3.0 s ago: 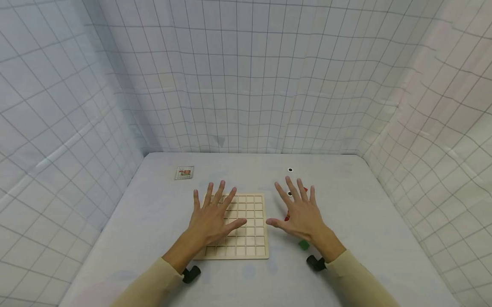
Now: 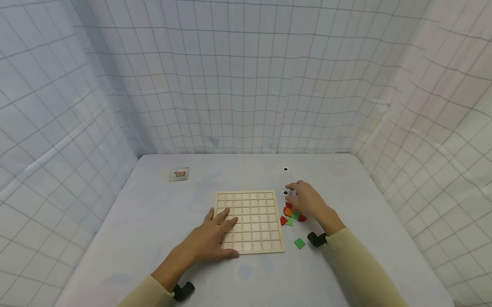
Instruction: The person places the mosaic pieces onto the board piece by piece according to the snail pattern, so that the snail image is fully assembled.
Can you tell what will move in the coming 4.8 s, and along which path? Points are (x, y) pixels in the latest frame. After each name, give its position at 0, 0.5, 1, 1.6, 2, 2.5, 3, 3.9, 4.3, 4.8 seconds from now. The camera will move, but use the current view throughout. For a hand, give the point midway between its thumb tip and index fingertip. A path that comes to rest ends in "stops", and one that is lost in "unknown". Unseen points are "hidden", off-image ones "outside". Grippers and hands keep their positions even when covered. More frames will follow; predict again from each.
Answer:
white eye tile: (285, 193) (285, 193) (285, 192) (260, 194) (243, 200) (233, 205) stops
right hand: (278, 193) (276, 195) (275, 193) (252, 195) (233, 201) (223, 205) (221, 205) (260, 180) (276, 177) (277, 179)

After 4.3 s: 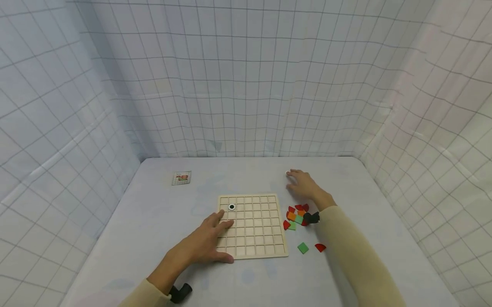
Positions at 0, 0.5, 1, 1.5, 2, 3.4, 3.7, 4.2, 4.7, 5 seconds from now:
white eye tile: (288, 173) (286, 179) (285, 184) (285, 188) (279, 189) (242, 206) stops
right hand: (278, 179) (279, 181) (276, 186) (276, 189) (269, 190) (234, 208) (230, 208) (234, 207) (265, 210) (277, 215)

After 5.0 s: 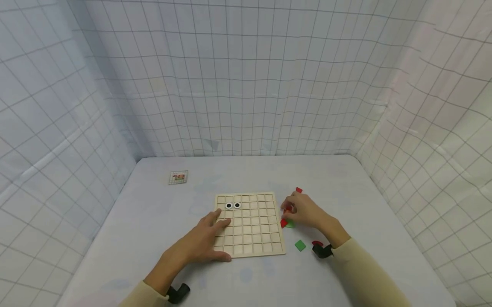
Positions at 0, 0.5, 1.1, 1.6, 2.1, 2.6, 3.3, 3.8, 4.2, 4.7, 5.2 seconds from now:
red quarter-circle tile: hidden (286, 213) (285, 214) (282, 212) (275, 205) (259, 208) (245, 212) (234, 211) (230, 213) stops
right hand: (274, 213) (279, 215) (279, 216) (276, 214) (267, 207) (250, 210) (236, 210) (226, 207) (222, 208) stops

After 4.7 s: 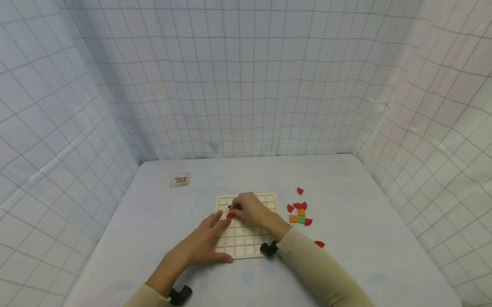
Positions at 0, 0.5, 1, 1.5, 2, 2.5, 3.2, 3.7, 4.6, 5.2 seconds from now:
red quarter-circle tile: (290, 208) (290, 208) (290, 208) (290, 207) (290, 207) (289, 207) (286, 208) (282, 201) (258, 206) (244, 213)
right hand: (222, 212) (223, 213) (240, 206) (269, 204) (280, 209) (280, 209) (278, 209) (275, 202) (250, 208) (235, 215)

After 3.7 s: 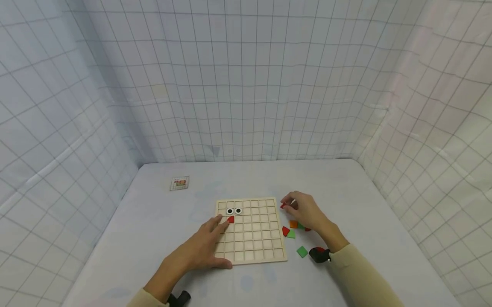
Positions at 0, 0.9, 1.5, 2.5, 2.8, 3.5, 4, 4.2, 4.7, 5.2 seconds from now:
red quarter-circle tile: (283, 206) (258, 211) (244, 218) (238, 219) stops
right hand: (275, 206) (250, 213) (235, 219) (230, 220) (230, 220) (244, 217) (273, 216) (281, 219) (290, 227) (291, 226)

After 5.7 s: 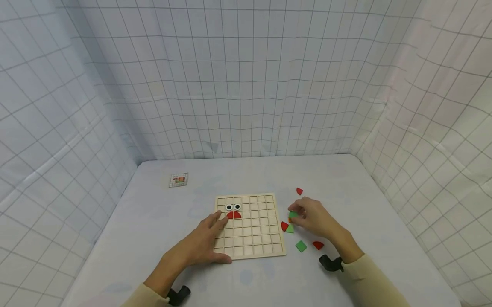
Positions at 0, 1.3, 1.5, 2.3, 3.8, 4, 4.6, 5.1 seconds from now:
green square tile: (293, 215) (244, 224) (241, 224) (237, 223) stops
right hand: (282, 216) (236, 224) (234, 225) (230, 225) (282, 204) (290, 205) (294, 208) (298, 210)

